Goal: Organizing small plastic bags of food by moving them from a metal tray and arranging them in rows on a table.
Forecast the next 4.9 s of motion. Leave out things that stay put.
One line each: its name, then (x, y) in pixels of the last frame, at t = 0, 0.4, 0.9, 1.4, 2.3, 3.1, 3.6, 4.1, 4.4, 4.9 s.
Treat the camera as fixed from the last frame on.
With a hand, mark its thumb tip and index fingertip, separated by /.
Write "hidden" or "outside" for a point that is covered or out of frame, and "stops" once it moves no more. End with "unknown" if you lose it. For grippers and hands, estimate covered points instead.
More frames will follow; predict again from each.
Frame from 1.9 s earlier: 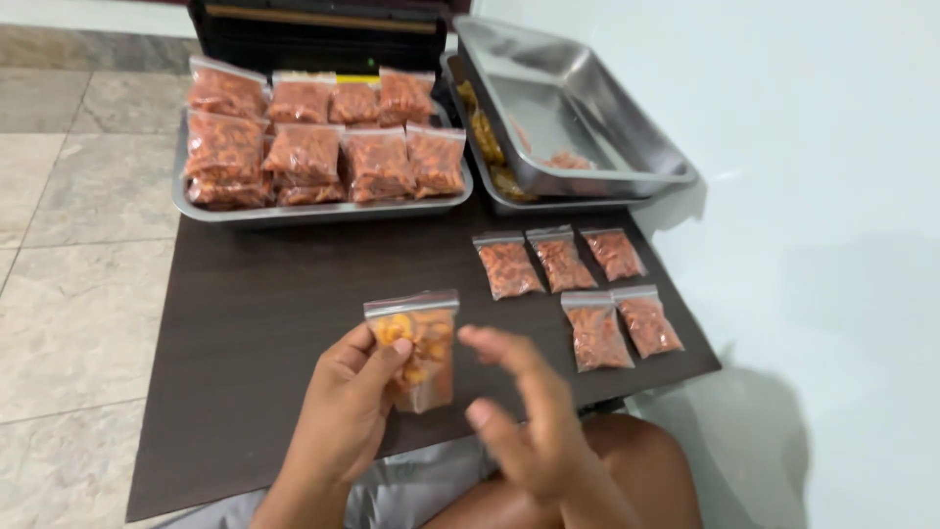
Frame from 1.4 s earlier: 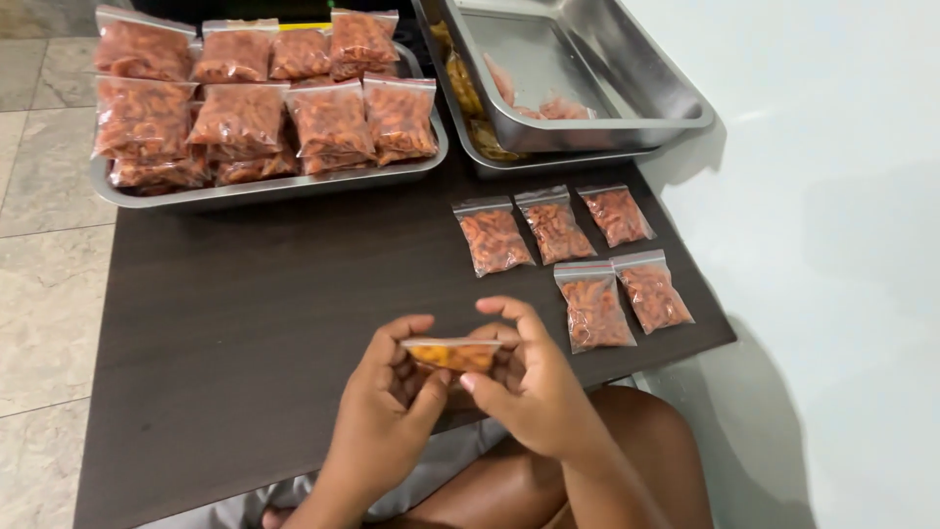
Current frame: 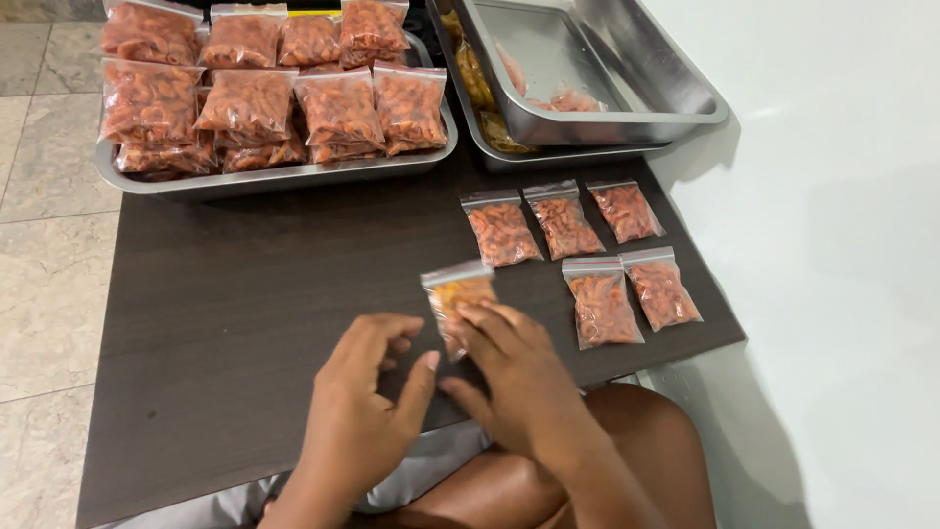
small zip bag of yellow-orange food: (461, 306) (444, 286) (435, 245) stops
small zip bag of reddish food: (602, 303) (602, 303) (602, 303) (466, 352) (352, 273) (362, 256) stops
small zip bag of reddish food: (661, 289) (661, 289) (661, 289) (661, 289) (661, 289) (654, 293) (563, 343) (374, 383) (359, 396) (318, 393)
left hand: (427, 366)/(418, 329) (418, 359)/(414, 343) (414, 359)/(407, 360) (435, 392)/(438, 382) (375, 365)/(362, 305) (407, 350)/(378, 286) (409, 350)/(375, 279) (393, 437)/(385, 370) (350, 449)/(350, 383) (315, 407)/(311, 393)
right hand: (446, 386)/(451, 318) (432, 377)/(443, 317) (469, 332)/(478, 264) (466, 420)/(453, 379) (506, 408)/(507, 335) (665, 340)/(678, 295) (571, 381)/(562, 377) (464, 433)/(437, 380) (465, 390)/(448, 360) (462, 392)/(445, 360)

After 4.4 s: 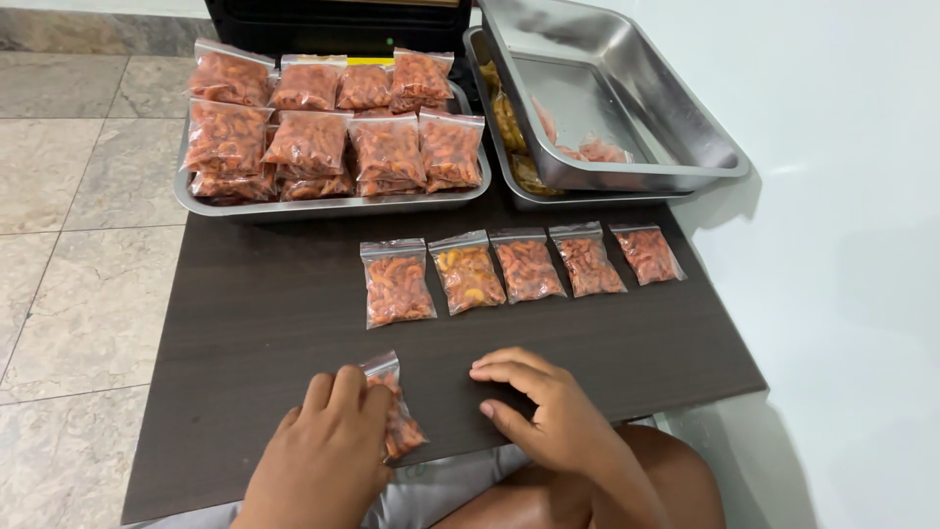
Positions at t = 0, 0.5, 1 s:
small zip bag of reddish food: (388, 410) (354, 402) (374, 407)
left hand: (376, 461)/(380, 397) (350, 416)/(348, 403) (370, 444)/(359, 420)

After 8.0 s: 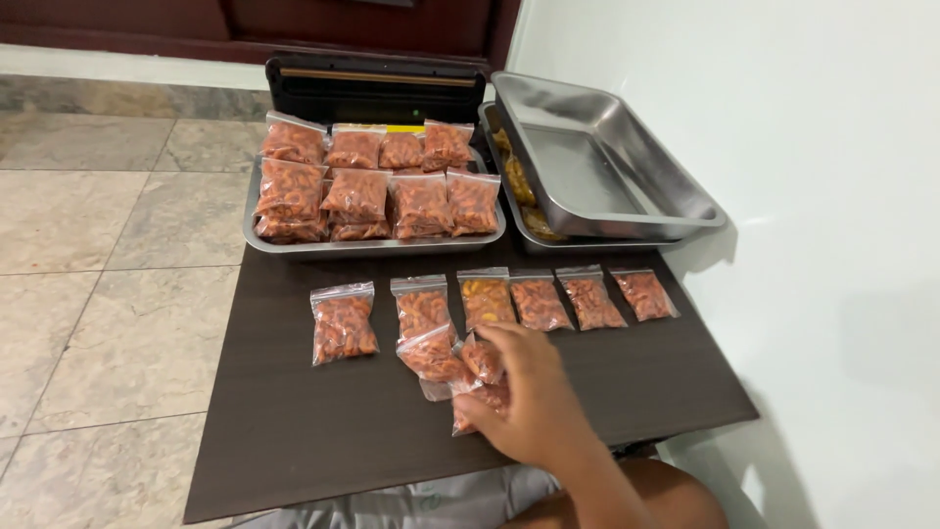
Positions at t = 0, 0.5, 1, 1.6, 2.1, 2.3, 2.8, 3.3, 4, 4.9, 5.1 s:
small zip bag of reddish food: (480, 406) (490, 409) (527, 434) (539, 387) (623, 367) (621, 367) (666, 346) stops
small zip bag of reddish food: (482, 357) (482, 362) (482, 362) (482, 362) (482, 362) (479, 360) (483, 364) (504, 366) (507, 386) stops
right hand: (462, 402)/(479, 336) (512, 444)/(502, 400) (534, 423)/(525, 386) (554, 394)/(560, 328) (675, 356)/(677, 333) (624, 391)/(614, 376) (657, 361)/(644, 350) (510, 390)/(499, 358) (514, 415)/(520, 356) (517, 403)/(525, 348) (523, 395)/(532, 340)

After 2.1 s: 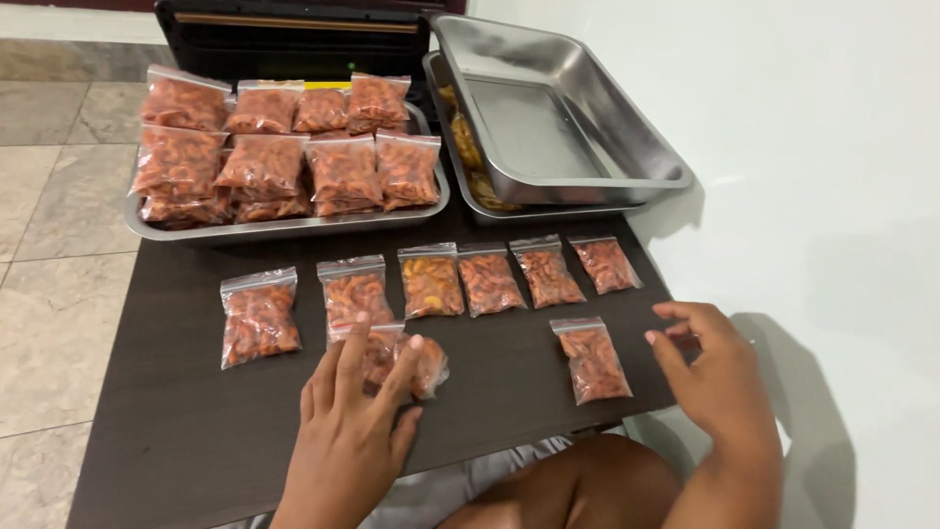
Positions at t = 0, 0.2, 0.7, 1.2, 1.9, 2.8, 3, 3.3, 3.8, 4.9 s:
small zip bag of reddish food: (592, 360) (589, 361) (639, 339) (644, 346) stops
small zip bag of reddish food: (423, 367) (421, 368) (423, 376) (443, 382) (444, 408) (448, 407) (448, 404) (533, 360) (540, 359) (576, 357)
small zip bag of reddish food: (374, 354) (374, 354) (374, 354) (374, 354) (374, 354) (374, 354) (374, 354) (374, 354) (370, 364) (446, 417)
left hand: (412, 415)/(415, 348) (408, 408)/(422, 365) (415, 415)/(414, 393) (438, 423)/(432, 407) (437, 437)/(440, 412) (452, 446)/(452, 412) (455, 448)/(448, 420) (415, 433)/(412, 432) (393, 412)/(379, 378) (440, 438)/(437, 413)
right hand: (649, 347)/(652, 320) (593, 386)/(583, 368) (629, 353)/(615, 340) (457, 402)/(446, 363) (459, 435)/(467, 363) (464, 419)/(475, 351) (471, 408)/(483, 341) (550, 358)/(566, 309) (547, 370)/(543, 362) (462, 454)/(466, 350)

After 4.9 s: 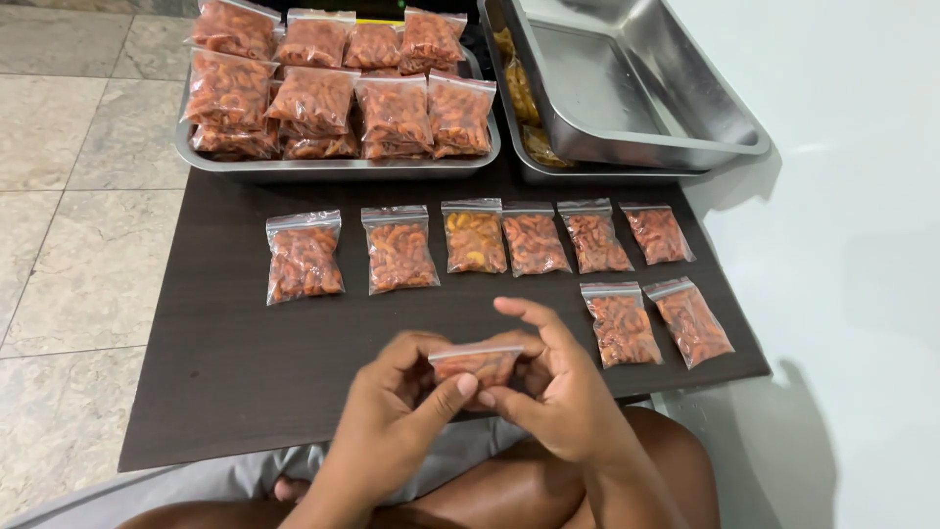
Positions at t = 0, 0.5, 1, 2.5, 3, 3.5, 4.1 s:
small zip bag of reddish food: (304, 257) (304, 257) (304, 257) (304, 257) (290, 295) (354, 343) (448, 358)
small zip bag of reddish food: (474, 367) (473, 386) (477, 359) (543, 323) (545, 323) (555, 321) (555, 321)
left hand: (466, 388)/(465, 364) (454, 397)/(447, 331) (451, 375)/(425, 322) (350, 336)/(346, 285) (328, 342)/(321, 323) (398, 372)/(350, 352) (436, 383)/(449, 349)
right hand: (489, 405)/(500, 304) (485, 396)/(494, 323) (478, 391)/(493, 301) (553, 339)/(535, 348) (559, 339)/(538, 340) (450, 419)/(429, 393) (478, 374)/(476, 338)

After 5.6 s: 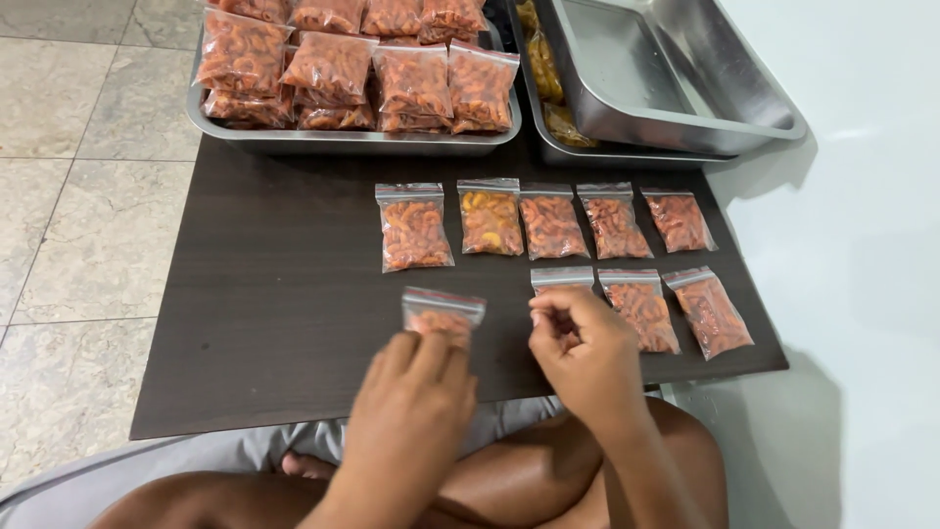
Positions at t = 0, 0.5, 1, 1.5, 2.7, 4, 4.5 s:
small zip bag of reddish food: (414, 228) (414, 228) (410, 245) (463, 342) (457, 376) (422, 348) (378, 292)
small zip bag of reddish food: (441, 331) (261, 244) stops
left hand: (465, 382)/(455, 344) (327, 300)/(285, 252) (439, 332)/(423, 275) (474, 451)/(469, 392) (448, 358)/(446, 353) (394, 324)/(392, 304) (416, 388)/(386, 320)
right hand: (540, 321)/(537, 308) (434, 379)/(423, 371) (493, 372)/(480, 356) (465, 349)/(493, 283) (522, 335)/(517, 329) (494, 341)/(492, 336) (549, 323)/(548, 313)

